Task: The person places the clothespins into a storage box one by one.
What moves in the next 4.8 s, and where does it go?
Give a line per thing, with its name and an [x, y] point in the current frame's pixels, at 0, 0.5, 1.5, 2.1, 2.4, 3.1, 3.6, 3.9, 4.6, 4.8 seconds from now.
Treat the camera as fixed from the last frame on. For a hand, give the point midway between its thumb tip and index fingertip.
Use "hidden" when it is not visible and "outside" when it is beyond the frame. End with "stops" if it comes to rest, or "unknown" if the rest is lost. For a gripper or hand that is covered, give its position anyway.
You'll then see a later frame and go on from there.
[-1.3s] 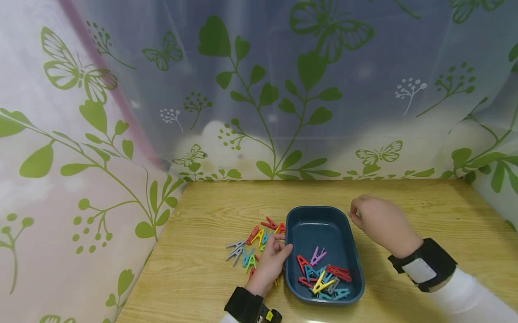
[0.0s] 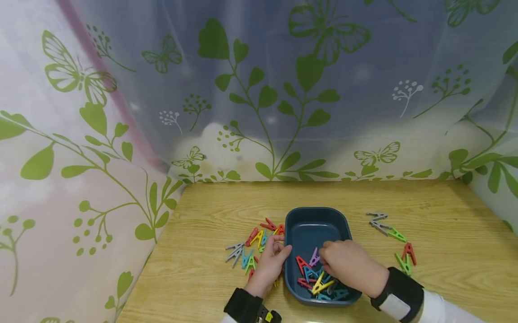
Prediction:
green clothespin: [404, 264] [404, 264] [404, 264] [405, 267] [406, 267] [401, 269] [381, 249] [357, 253] [346, 281] [342, 283]
right hand: [321, 260] [324, 261] [379, 237] [389, 247] [389, 250] [386, 251] [370, 237] [348, 242] [333, 266] [332, 269]

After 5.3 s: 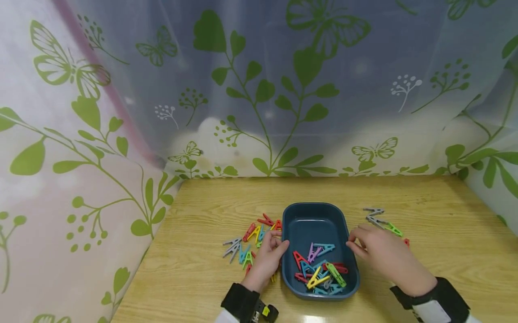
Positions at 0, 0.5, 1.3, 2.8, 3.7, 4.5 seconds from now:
red clothespin: [406, 242] [406, 242] [401, 254] [347, 242] [334, 269] hidden
right hand: [345, 241] [387, 240] [388, 245] [342, 234] [326, 261] [324, 264]

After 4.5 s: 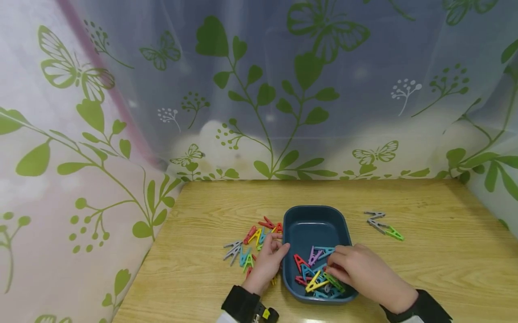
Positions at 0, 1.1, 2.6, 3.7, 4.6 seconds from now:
gray clothespin: [376, 214] [376, 214] [367, 211] [336, 219] [336, 252]
right hand: [324, 266] [364, 210] [362, 210] [334, 215] [332, 245]

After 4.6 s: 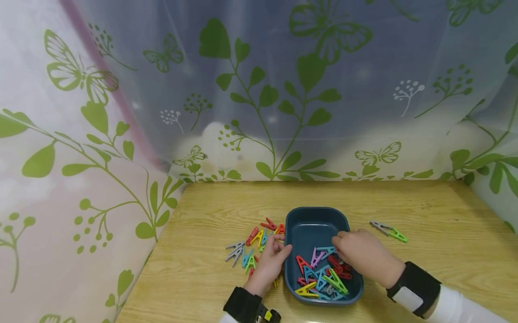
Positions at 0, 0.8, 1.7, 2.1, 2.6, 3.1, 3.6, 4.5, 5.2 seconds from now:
gray clothespin: [380, 227] [380, 227] [380, 227] [378, 225] [378, 226] [375, 220] [350, 217] [324, 261] [326, 260]
right hand: [334, 247] [339, 238] [378, 222] [378, 231] [379, 230] [376, 222] [355, 220] [327, 257] [329, 254]

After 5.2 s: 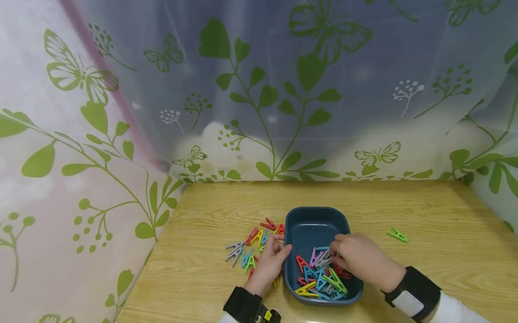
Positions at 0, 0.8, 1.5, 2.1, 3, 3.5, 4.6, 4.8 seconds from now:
right hand: [329, 254] [361, 219] [382, 229] [382, 230] [378, 221] [358, 220] [325, 262] [324, 264]

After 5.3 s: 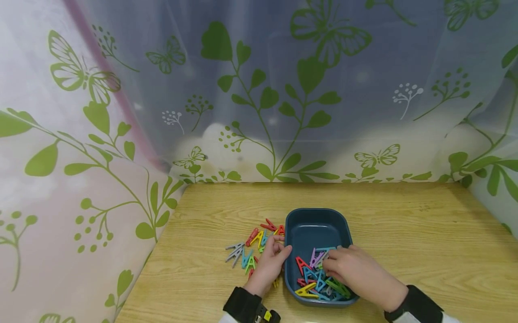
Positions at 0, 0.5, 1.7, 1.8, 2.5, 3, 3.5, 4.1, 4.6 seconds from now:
right hand: [323, 269] [323, 266] [341, 225] [341, 226] stops

